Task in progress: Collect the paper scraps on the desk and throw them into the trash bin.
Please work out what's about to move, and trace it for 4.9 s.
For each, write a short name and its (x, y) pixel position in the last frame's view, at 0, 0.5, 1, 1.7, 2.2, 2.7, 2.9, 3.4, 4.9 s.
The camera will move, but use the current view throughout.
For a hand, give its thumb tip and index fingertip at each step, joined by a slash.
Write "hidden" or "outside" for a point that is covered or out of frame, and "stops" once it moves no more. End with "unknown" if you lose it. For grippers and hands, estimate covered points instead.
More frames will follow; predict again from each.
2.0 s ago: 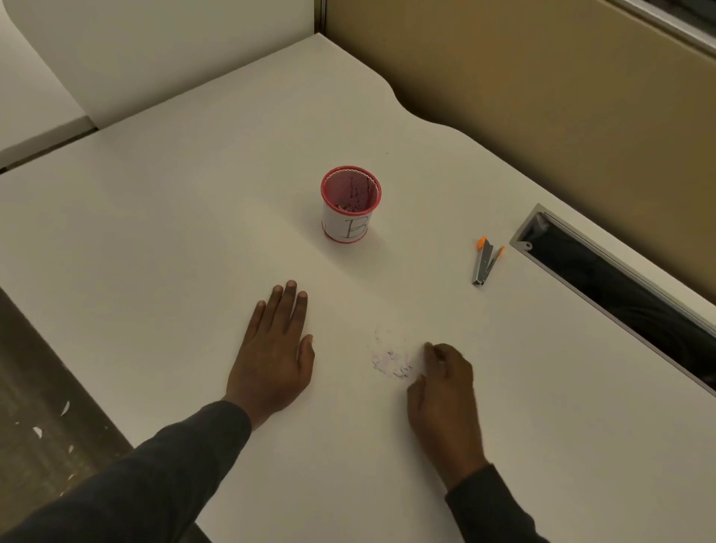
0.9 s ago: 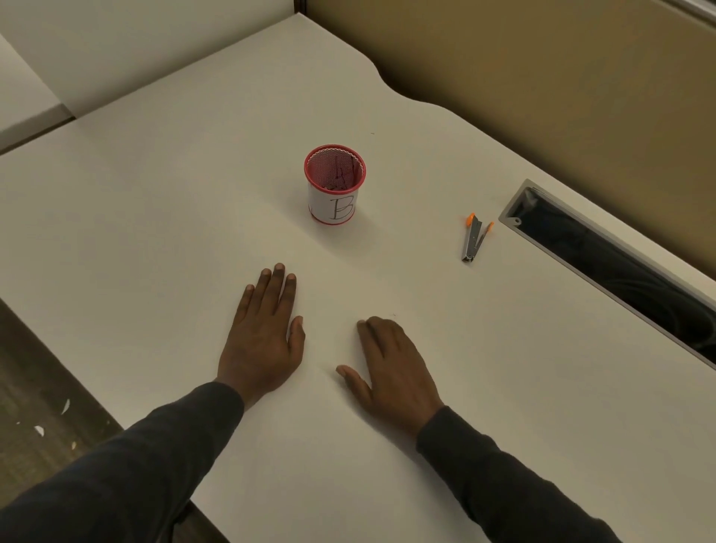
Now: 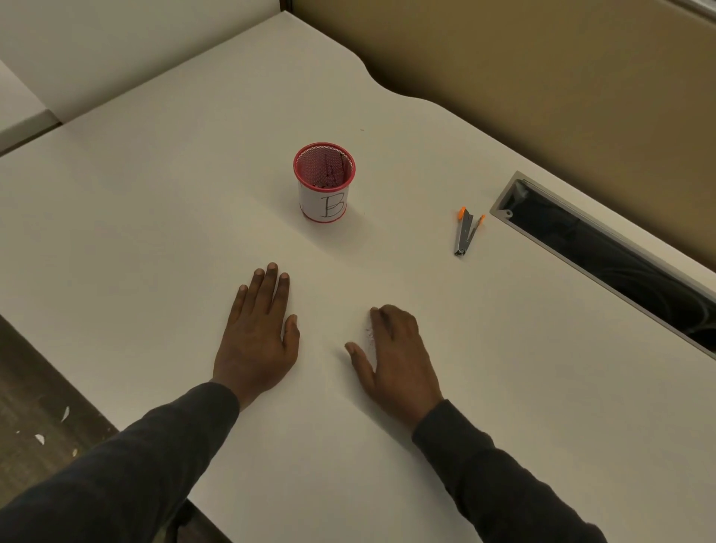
bunch of paper scraps: (369, 331) (372, 334) (372, 333) (371, 332) (381, 307) (343, 158) (325, 159) (321, 172) hidden
right hand: (350, 343)/(375, 311) (342, 373)/(391, 322) (393, 374)/(366, 330) (380, 331)/(368, 321) (389, 307)/(385, 297) (347, 156)/(344, 147) (329, 148)/(324, 147) (327, 157)/(316, 151) (322, 157)/(309, 147)

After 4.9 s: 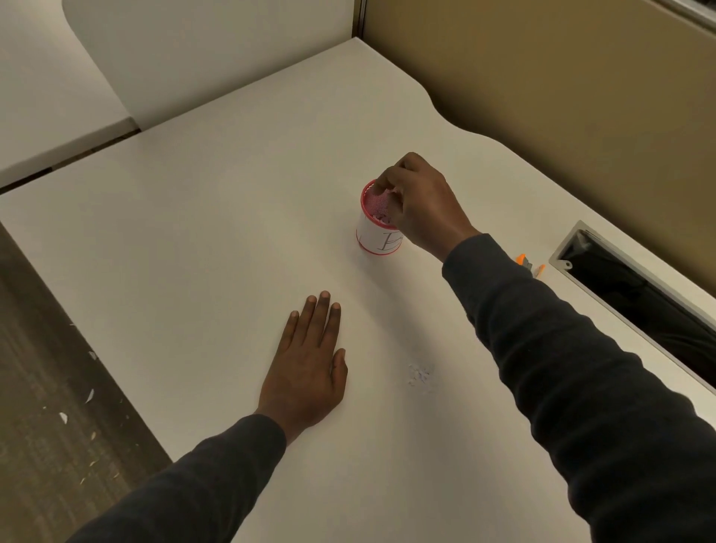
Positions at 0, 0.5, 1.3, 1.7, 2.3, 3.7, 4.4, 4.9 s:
pinch of paper scraps: hidden hidden hidden hidden (426, 379) (420, 374) (413, 369) (411, 372)
right hand: (394, 195)/(380, 184) (439, 199)/(438, 180) (375, 291)/(373, 264) (373, 418)/(376, 370) (356, 521)/(363, 426) (394, 400)/(433, 345) (386, 414)/(428, 364) (397, 399)/(428, 358)

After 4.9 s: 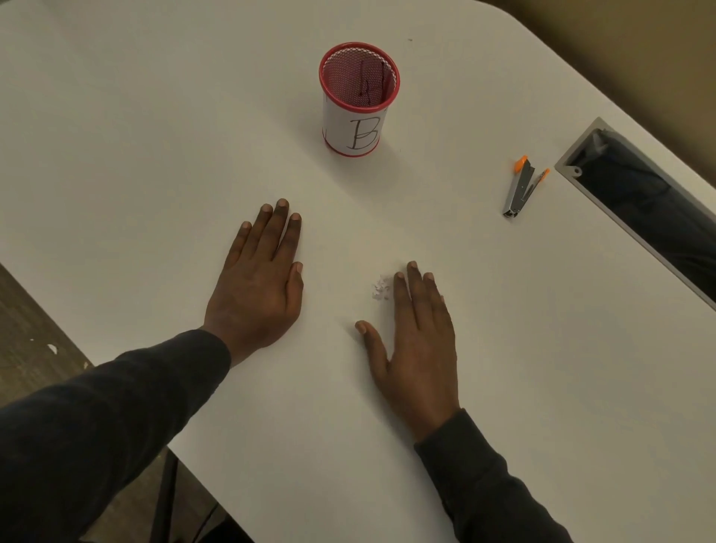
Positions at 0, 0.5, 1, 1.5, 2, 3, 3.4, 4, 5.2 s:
pinch of paper scraps: (383, 289) (380, 289) (377, 289) (393, 268) (401, 116) (365, 53) hidden hidden hidden
right hand: (364, 319)/(403, 274) (396, 312)/(389, 298) (402, 314)/(391, 301) (401, 273)/(392, 269) (408, 119)/(401, 115) (372, 40)/(364, 37) (370, 50)/(370, 32) (366, 349)/(417, 294) (397, 314)/(377, 279)

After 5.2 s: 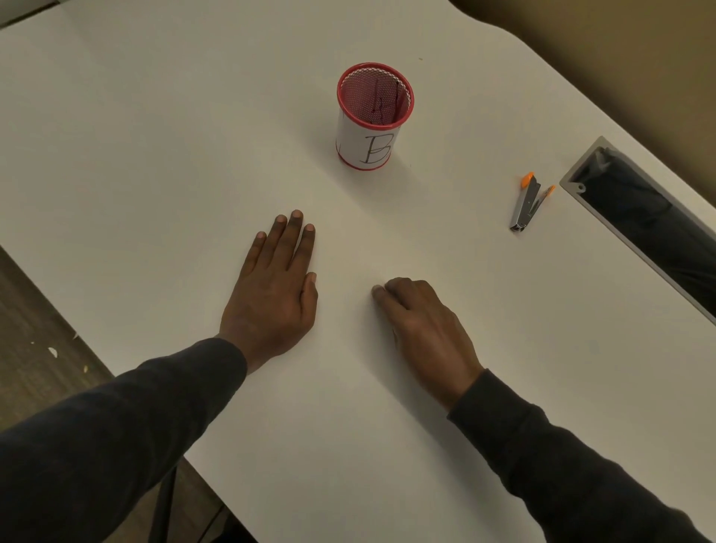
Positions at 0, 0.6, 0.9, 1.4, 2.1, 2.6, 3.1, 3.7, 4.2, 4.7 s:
pinch of paper scraps: hidden hidden hidden (403, 267) (384, 84) (379, 84) hidden hidden hidden hidden
right hand: (408, 325)/(389, 290) (424, 320)/(397, 313) (405, 313)/(388, 300) (411, 272)/(405, 261) (389, 72)/(388, 64) (391, 70)/(373, 66) (401, 62)/(383, 55) (377, 240)/(369, 211) (396, 346)/(451, 291) (366, 351)/(416, 294)

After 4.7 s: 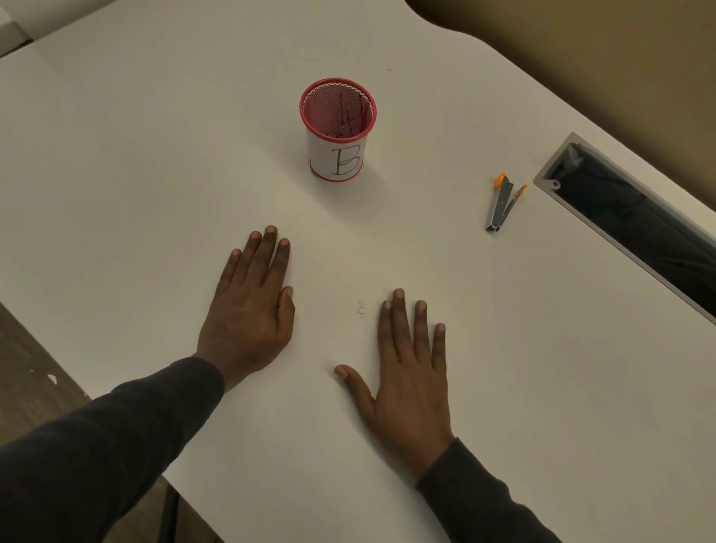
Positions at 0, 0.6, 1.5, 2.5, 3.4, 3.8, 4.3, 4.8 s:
pinch of paper scraps: (361, 309) (360, 305) (367, 296) (331, 121) hidden hidden hidden hidden
right hand: (342, 361)/(391, 301) (356, 311)/(365, 301) (369, 297)/(375, 301) (332, 107)/(337, 84) (416, 296)/(409, 263) (386, 339)/(369, 301) (393, 346)/(388, 300) (353, 354)/(371, 304)

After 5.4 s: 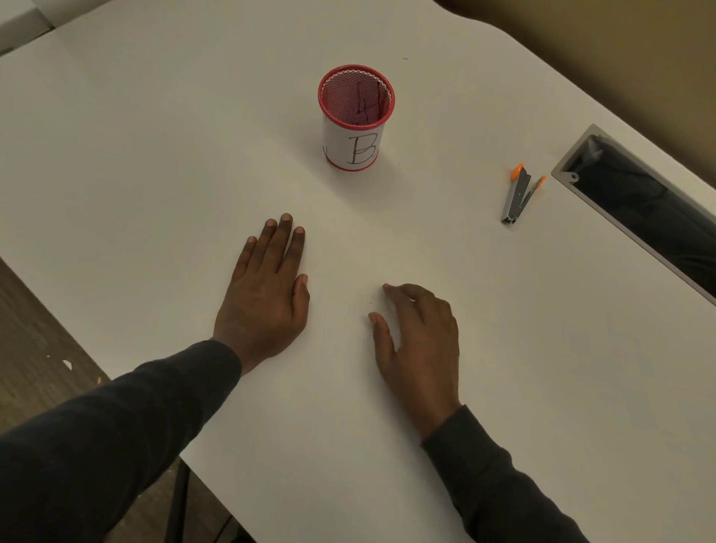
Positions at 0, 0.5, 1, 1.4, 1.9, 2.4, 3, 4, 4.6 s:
tiny paper scrap: (375, 299) (369, 298) (367, 303) (392, 199) (352, 94) hidden hidden hidden hidden
right hand: (378, 314)/(389, 289) (372, 300)/(378, 299) (373, 298)/(376, 305) (392, 204)/(391, 209) (350, 77)/(361, 66) (350, 72)/(357, 48) (357, 59)/(349, 47) (366, 339)/(387, 311) (370, 327)/(380, 302)

